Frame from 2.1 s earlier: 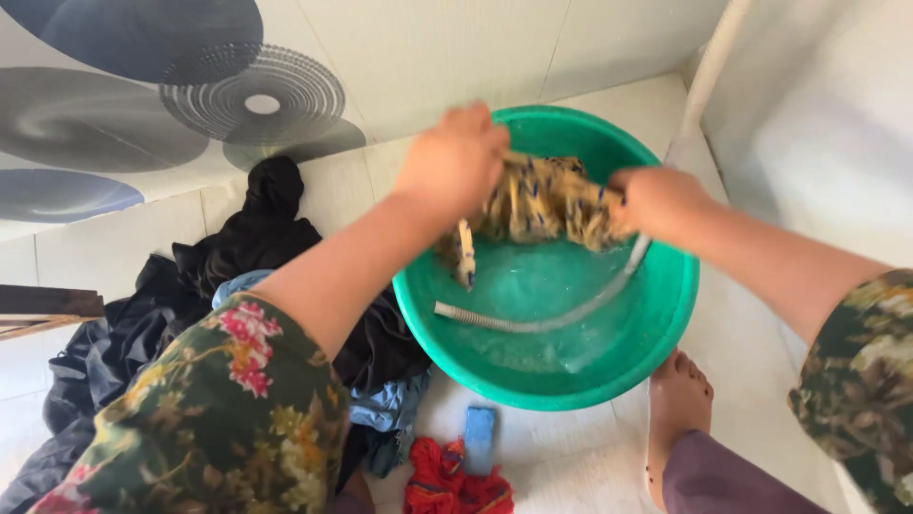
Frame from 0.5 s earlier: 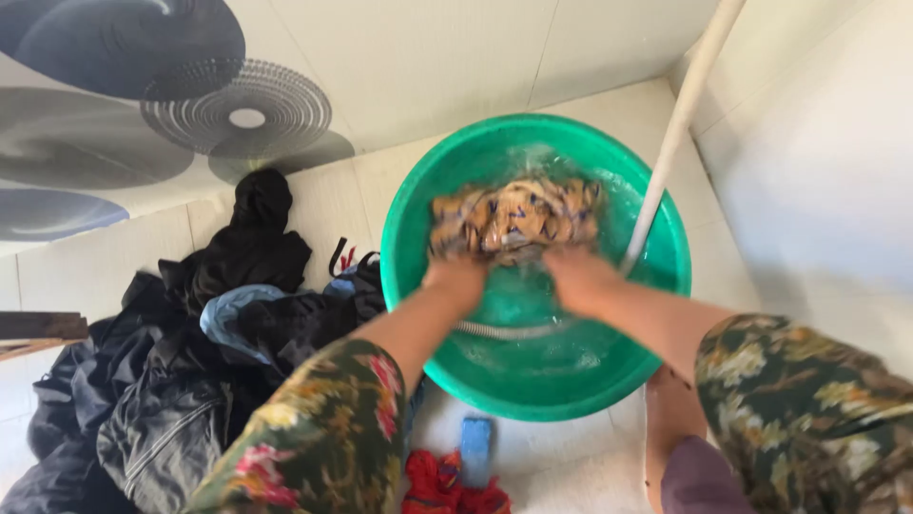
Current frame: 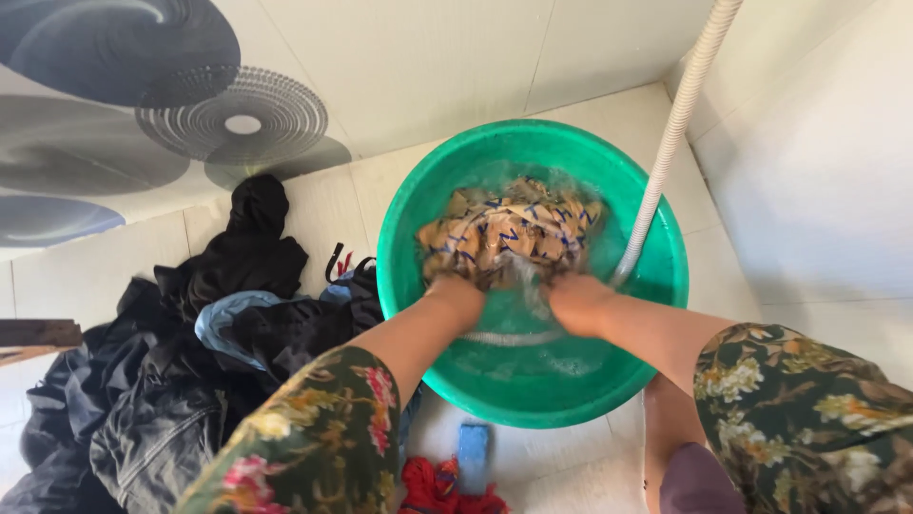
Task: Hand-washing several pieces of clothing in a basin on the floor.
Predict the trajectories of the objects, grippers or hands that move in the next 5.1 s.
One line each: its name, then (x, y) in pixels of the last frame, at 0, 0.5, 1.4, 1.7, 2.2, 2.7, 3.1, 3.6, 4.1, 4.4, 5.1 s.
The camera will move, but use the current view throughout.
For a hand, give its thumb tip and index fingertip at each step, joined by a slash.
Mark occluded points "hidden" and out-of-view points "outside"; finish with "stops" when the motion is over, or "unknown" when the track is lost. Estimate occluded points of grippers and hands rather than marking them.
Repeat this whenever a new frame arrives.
tan garment with blue letter print: (511, 233) (537, 153) (531, 231) (531, 218) (531, 226) (529, 232) (527, 233) (518, 245) (594, 97) (535, 212) (522, 202)
left hand: (463, 303)/(462, 298) (443, 105)/(466, 107) (488, 286)/(509, 279) (467, 265)/(461, 247) (484, 282)/(489, 265) (458, 288)/(466, 278) (479, 293)/(506, 281) (477, 302)/(498, 307) (541, 23)/(533, 34) (518, 191)/(532, 174) (476, 284)/(496, 266)
right hand: (567, 311)/(547, 291) (624, 121)/(635, 108) (536, 296)/(532, 270) (574, 276)/(570, 255) (573, 298)/(561, 269) (597, 296)/(579, 286) (574, 298)/(536, 297) (574, 291)/(544, 295) (702, 74)/(668, 69) (591, 163)/(561, 150) (564, 281)/(541, 260)

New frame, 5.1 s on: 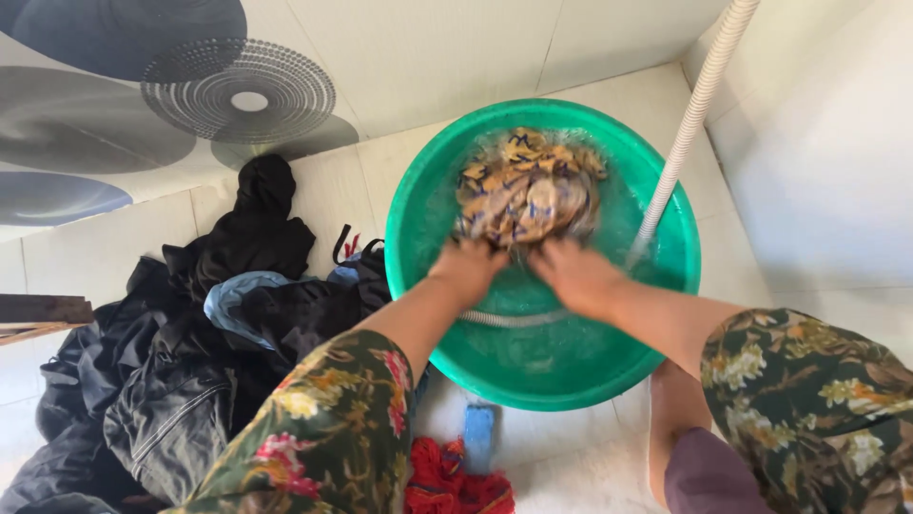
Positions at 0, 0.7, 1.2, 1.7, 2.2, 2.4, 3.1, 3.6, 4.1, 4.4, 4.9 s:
tan garment with blue letter print: (528, 193) (523, 216) (523, 219) (525, 202) (562, 164) outside hidden outside (680, 164) (520, 301) (723, 222)
left hand: (480, 275)/(500, 258) (461, 280)/(474, 279) (459, 283)/(472, 282) (463, 270)/(474, 259) (478, 81)/(496, 81) unknown
right hand: (569, 274)/(546, 252) (580, 293)/(554, 291) (584, 294)/(561, 292) (571, 278)/(558, 269) (731, 94)/(687, 76) unknown

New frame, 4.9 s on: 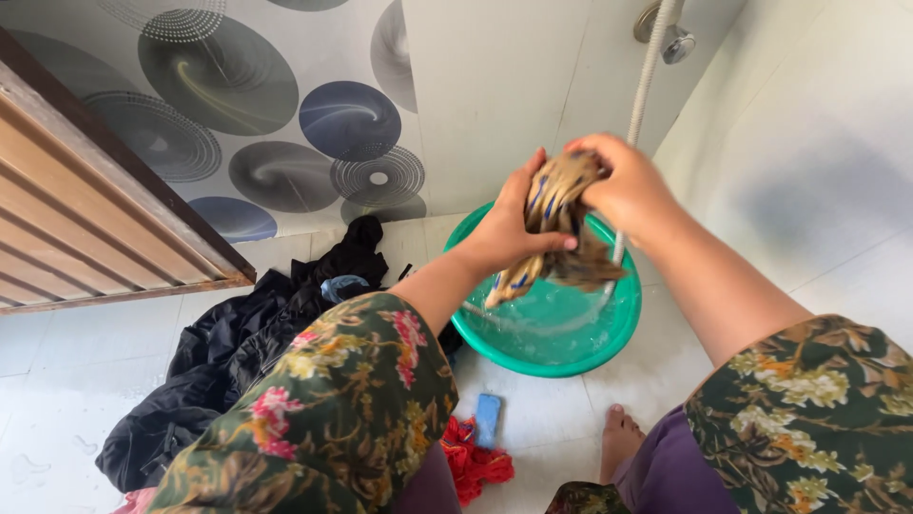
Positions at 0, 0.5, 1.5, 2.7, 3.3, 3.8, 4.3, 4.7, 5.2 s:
tan garment with blue letter print: (556, 214) (557, 196) (551, 242) (510, 175) (575, 122) (609, 96) (603, 120) (575, 114) (587, 166)
left hand: (573, 251)/(545, 159) (565, 202)/(539, 135) (571, 230)/(563, 217) (547, 153)/(533, 157) (572, 228)/(525, 161) (580, 237)/(524, 149) (574, 207)/(558, 206) (599, 240)/(561, 242) (561, 240)/(556, 210)
right hand: (585, 197)/(567, 158) (586, 153)/(569, 119) (583, 131)/(565, 131) (494, 247)/(500, 243) (552, 169)/(552, 169) (554, 137)/(555, 147) (547, 145)/(540, 161) (548, 180)/(524, 179) (550, 170)/(545, 192)

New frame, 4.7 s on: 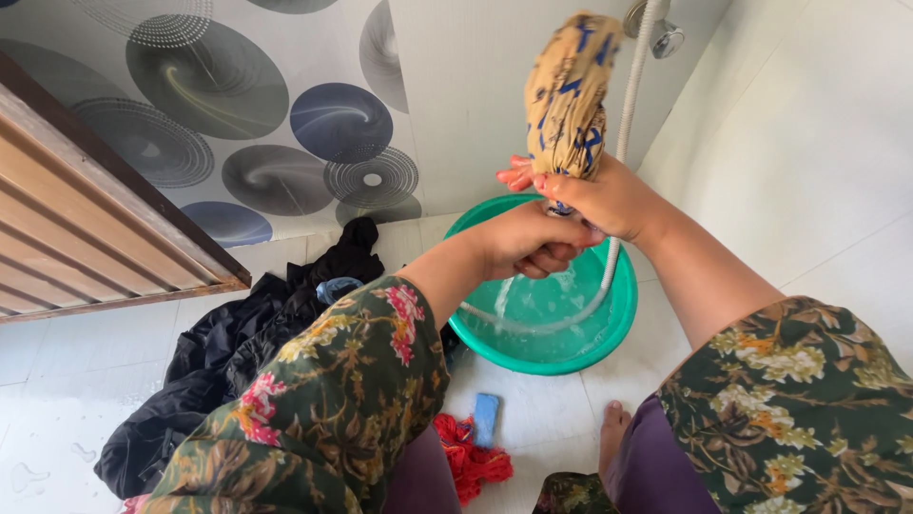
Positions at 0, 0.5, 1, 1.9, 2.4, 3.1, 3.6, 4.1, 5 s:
tan garment with blue letter print: (568, 111) (582, 162) (528, 225) (527, 244) (550, 237) (509, 275) (525, 255) (536, 216) (546, 169)
left hand: (594, 235)/(557, 238) (558, 236)/(552, 207) (522, 207)/(519, 165) (523, 196)/(532, 146) (527, 176)/(522, 140) (526, 170)/(512, 171) (527, 194)/(513, 147) (522, 137)/(519, 123) (519, 153)/(516, 136)
right hand: (543, 176)/(519, 176) (545, 167)/(541, 189) (550, 206)/(549, 238) (581, 169)/(583, 158) (637, 131)/(646, 124) (525, 222)/(531, 202) (560, 176)/(558, 178) (596, 139)/(600, 137) (605, 129)/(597, 113)

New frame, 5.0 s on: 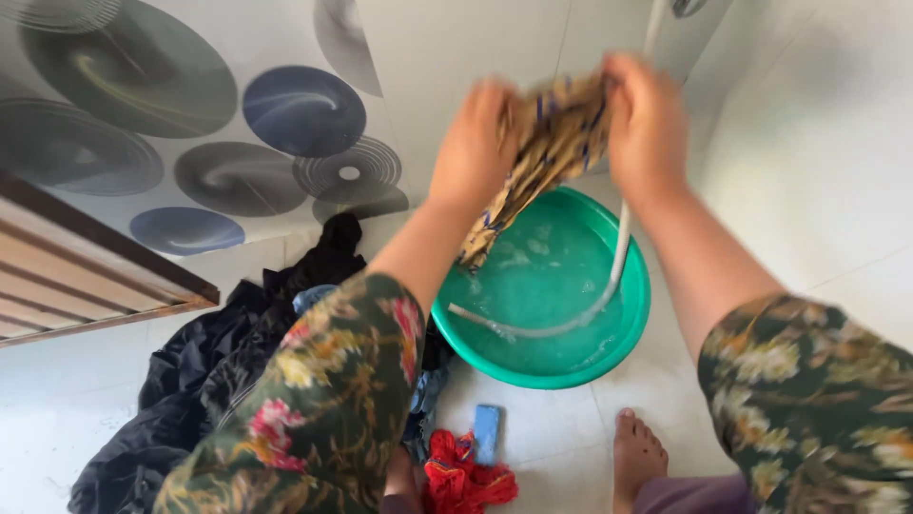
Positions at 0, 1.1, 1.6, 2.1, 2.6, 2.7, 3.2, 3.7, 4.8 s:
tan garment with blue letter print: (545, 150) (528, 260) (512, 239) (546, 243) (508, 271) (512, 271) (523, 276) (556, 152) (521, 269)
left hand: (511, 131)/(507, 109) (501, 330)/(496, 316) (473, 298)/(466, 274) (485, 293)/(481, 291) (495, 307)/(496, 295) (492, 296)/(490, 281) (500, 318)/(497, 305) (481, 303)/(481, 284) (525, 309)/(524, 276)
right hand: (616, 97)/(606, 78) (537, 311)/(521, 297) (526, 207)/(519, 204) (568, 211)/(565, 203) (551, 310)/(542, 287) (560, 307)/(550, 282) (552, 312)/(553, 298) (606, 105)/(603, 92) (551, 307)/(553, 289)

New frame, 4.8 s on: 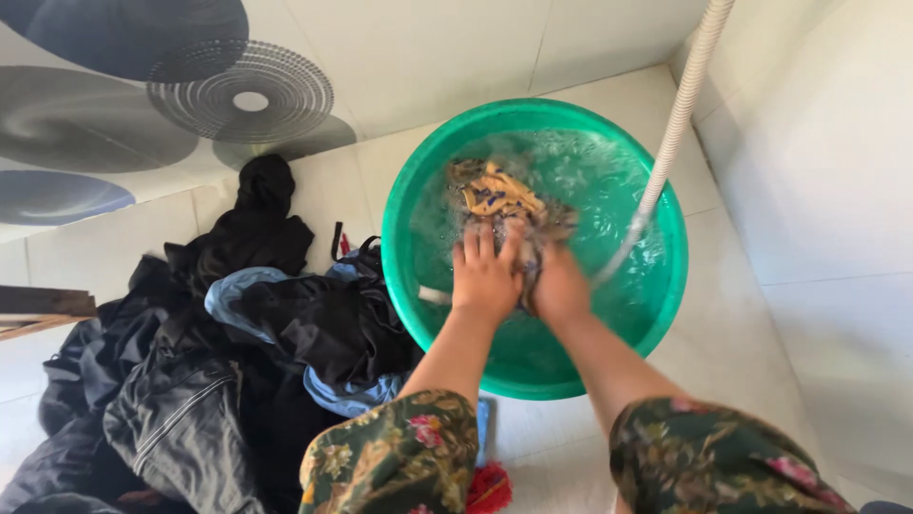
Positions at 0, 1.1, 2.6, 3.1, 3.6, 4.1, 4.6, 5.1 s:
tan garment with blue letter print: (511, 214) (846, 109) (591, 127) (646, 131) (708, 153) (833, 76) outside (756, 155)
left hand: (516, 273)/(515, 227) (511, 265)/(448, 51) outside (501, 265)/(388, 13) (706, 419)/(620, 56) (895, 414)/outside (503, 129)/outside (677, 262)/(651, 64)

